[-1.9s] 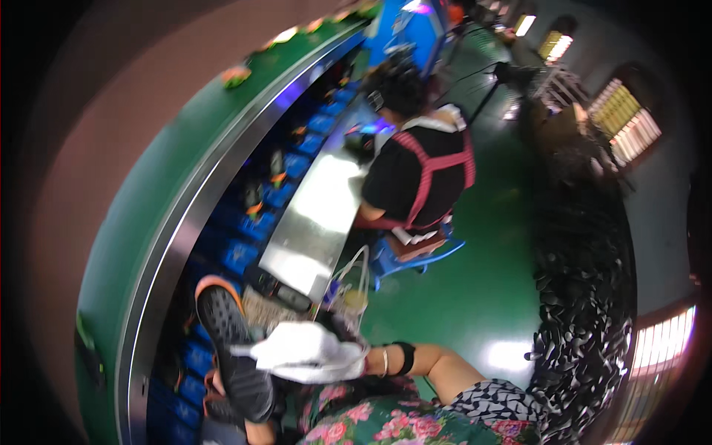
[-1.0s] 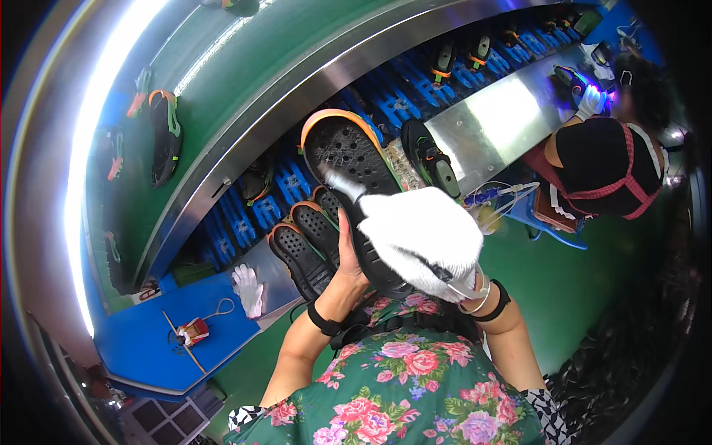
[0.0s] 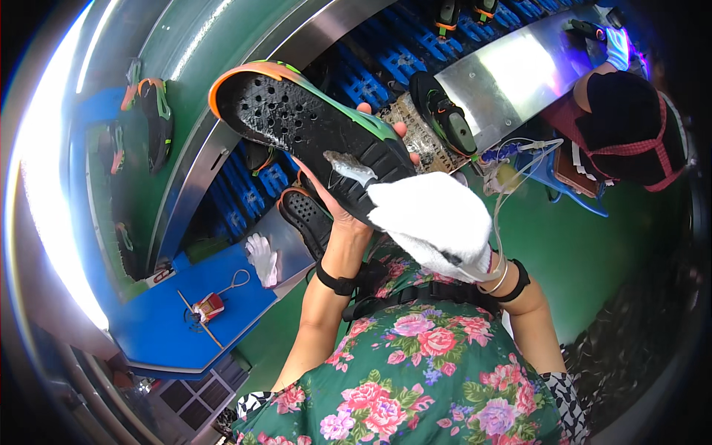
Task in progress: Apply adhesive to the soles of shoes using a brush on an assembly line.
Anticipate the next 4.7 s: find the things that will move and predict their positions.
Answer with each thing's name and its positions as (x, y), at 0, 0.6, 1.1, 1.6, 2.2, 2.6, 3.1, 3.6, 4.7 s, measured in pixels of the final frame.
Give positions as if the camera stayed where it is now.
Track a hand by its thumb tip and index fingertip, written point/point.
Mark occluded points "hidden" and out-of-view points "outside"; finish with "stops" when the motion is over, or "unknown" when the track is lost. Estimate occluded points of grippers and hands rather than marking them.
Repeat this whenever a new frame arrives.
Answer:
glue brush with black handle: (376, 185) (381, 199) (368, 237) (368, 247) (363, 249) (378, 185) (368, 253) (446, 222) (412, 208)
black sole with orange-green trim: (314, 136) (308, 137) (311, 135) (341, 138) (382, 140) (368, 144) (337, 164) (264, 178) (175, 61)
left hand: (288, 157)/(366, 107) (277, 153)/(351, 102) (266, 153)/(354, 101) (284, 148)/(371, 121) (318, 144)/(369, 135) (318, 149)/(372, 137) (299, 164)/(363, 151) (253, 191)/(280, 198) (185, 92)/(220, 64)
right hand: (391, 235)/(373, 220) (402, 238)/(388, 225) (390, 259)/(374, 248) (392, 267)/(372, 259) (390, 273)/(371, 265) (400, 203)/(393, 195) (400, 262)/(391, 251) (460, 226)/(463, 215) (417, 212)/(407, 201)

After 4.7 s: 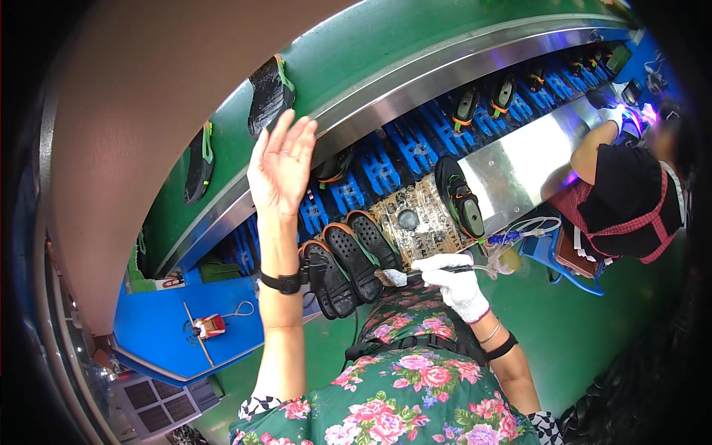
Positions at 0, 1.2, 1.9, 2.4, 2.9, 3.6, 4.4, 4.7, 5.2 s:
glue brush with black handle: (423, 273) (411, 252) (417, 266) (435, 260) (396, 242) (387, 239) (377, 268) (379, 269) (393, 267)
black sole with orange-green trim: hidden outside (320, 74) (326, 177) (376, 221) (404, 228) (383, 226) (383, 223) (374, 227)
left hand: (255, 129)/(286, 112) outside (258, 111)/(253, 116) (330, 196)/(334, 193) (327, 218)/(359, 206) (342, 248)/(411, 230) (337, 251)/(401, 232) (341, 246)/(412, 232) (346, 250)/(410, 241)
right hand: (426, 276)/(419, 267) (413, 253)/(407, 244) (419, 266)/(410, 256) (451, 267)/(442, 252) (412, 262)/(413, 254) (403, 283)/(388, 259) (402, 301)/(384, 285) (402, 305)/(385, 291) (403, 304)/(389, 290)

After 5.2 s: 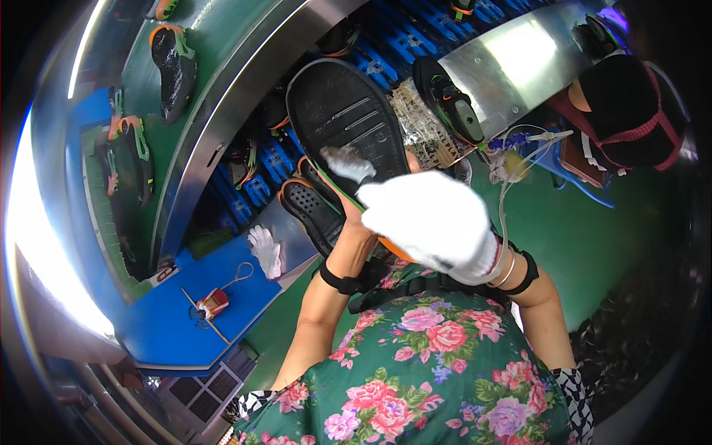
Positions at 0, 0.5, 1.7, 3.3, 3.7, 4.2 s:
glue brush with black handle: (373, 182) (383, 207) (397, 213) (412, 210) (418, 205) (418, 202)
black sole with orange-green trim: (350, 145) (340, 146) (312, 132) (322, 110) (317, 111) (305, 109)
left hand: (324, 177)/(394, 154) (328, 176)/(394, 159) (284, 154)/(362, 126) (258, 148)/(373, 103) (283, 126)/(365, 102) (280, 149)/(374, 126)
right hand: (394, 226)/(372, 211) (407, 239)/(394, 218) (422, 237)/(411, 222) (438, 245)/(424, 239) (440, 239)/(435, 233) (441, 238)/(433, 231)

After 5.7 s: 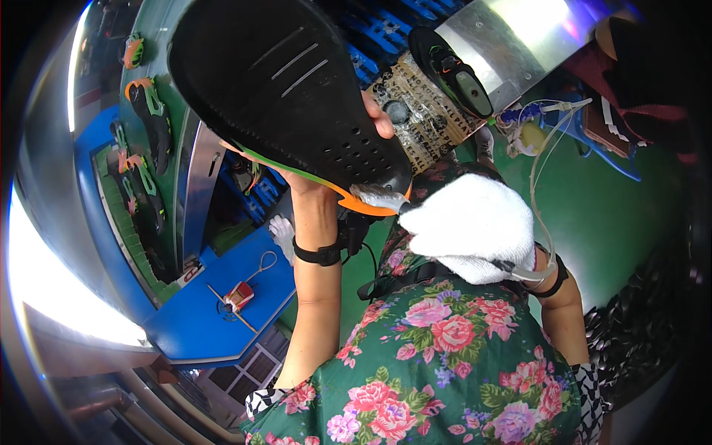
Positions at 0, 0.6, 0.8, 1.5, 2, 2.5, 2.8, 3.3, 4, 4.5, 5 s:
glue brush with black handle: (409, 207) (413, 192) (414, 205) (416, 193) (423, 199) (430, 191) (426, 213) (418, 209) (414, 194) (439, 159) (432, 153)
black sole with orange-green trim: (298, 102) (297, 98) (298, 97) (307, 94) (302, 99) (313, 87) (322, 89) (347, 94) (414, 110) (401, 118) (394, 140)
left hand: (238, 144)/(359, 97) (246, 140)/(353, 95) (241, 138)/(351, 88) (238, 142)/(360, 88) (264, 128)/(354, 89) (247, 127)/(367, 81) (247, 122)/(373, 81) (255, 106)/(378, 58) (340, 66)/(436, 98) (343, 91)/(404, 87) (351, 147)/(370, 131)
right hand: (432, 243)/(417, 240) (438, 231)/(426, 226) (436, 242)/(422, 236) (439, 227)/(431, 224) (448, 219)/(442, 209) (454, 214)/(449, 210) (448, 221)/(448, 217) (450, 236)/(437, 233) (441, 229)/(416, 229) (461, 169)/(457, 159) (446, 176)/(436, 165)

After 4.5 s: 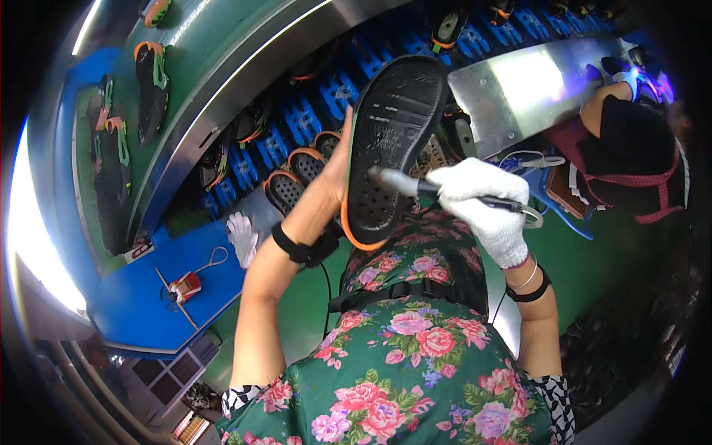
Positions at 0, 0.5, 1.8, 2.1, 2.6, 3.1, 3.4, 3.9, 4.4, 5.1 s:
glue brush with black handle: (429, 189) (426, 183) (402, 154) (401, 165) (381, 217) (386, 219) (390, 225) (383, 258) (391, 231) (428, 161)
black sole with orange-green trim: (389, 147) (378, 165) (362, 129) (346, 123) (332, 120) (329, 119) (342, 114) (364, 129) (409, 141) (392, 139)
left hand: (343, 108)/(401, 120) (334, 162)/(358, 152) (331, 140)/(403, 117) (321, 130)/(397, 104) (302, 125)/(378, 89) (289, 123)/(372, 79) (287, 131)/(385, 90) (302, 128)/(386, 113) (337, 129)/(382, 131) (350, 133)/(397, 135)
right hand: (446, 202)/(446, 193) (433, 205)/(429, 194) (414, 218)/(397, 184) (417, 214)/(407, 195) (401, 237)/(390, 224) (397, 254)/(386, 241) (402, 255)/(386, 251) (407, 286)/(394, 277) (409, 266)/(390, 262) (436, 183)/(432, 173)

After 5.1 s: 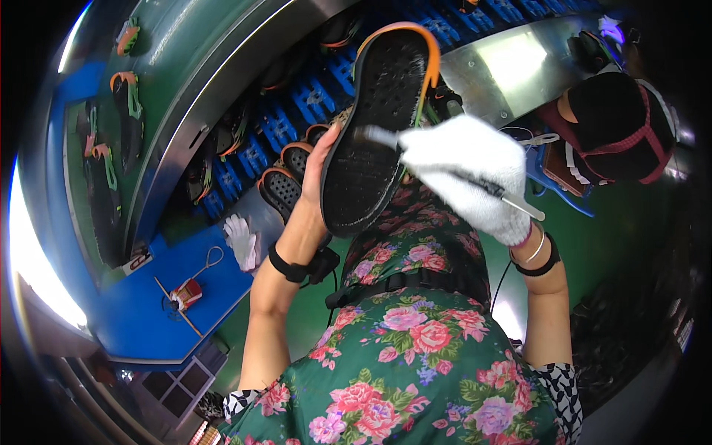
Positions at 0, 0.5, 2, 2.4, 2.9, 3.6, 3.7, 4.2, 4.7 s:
glue brush with black handle: (412, 147) (405, 234) (414, 181) (405, 182) (403, 182) (431, 206) (440, 200) (439, 158) (442, 135)
black sole with orange-green trim: (376, 128) (319, 137) (147, 52) stops
black sole with orange-green trim: (300, 162) (300, 162) (300, 162) (293, 193) (290, 189) (378, 218) (385, 211) (374, 155) (369, 159)
left hand: (333, 126)/(381, 123) (275, 144)/(351, 128) (304, 196)/(301, 190) (347, 179)/(297, 184) (348, 180)/(290, 175) (365, 205)/(382, 183) (365, 195)/(391, 179) (312, 144)/(397, 128) (315, 147)/(409, 140)
right hand: (423, 170)/(416, 159) (430, 247)/(427, 230) (428, 183)/(420, 168) (419, 182)/(410, 168) (419, 183)/(408, 166) (450, 213)/(449, 202) (458, 209)/(453, 197) (458, 171)/(449, 161) (459, 155)/(458, 146)

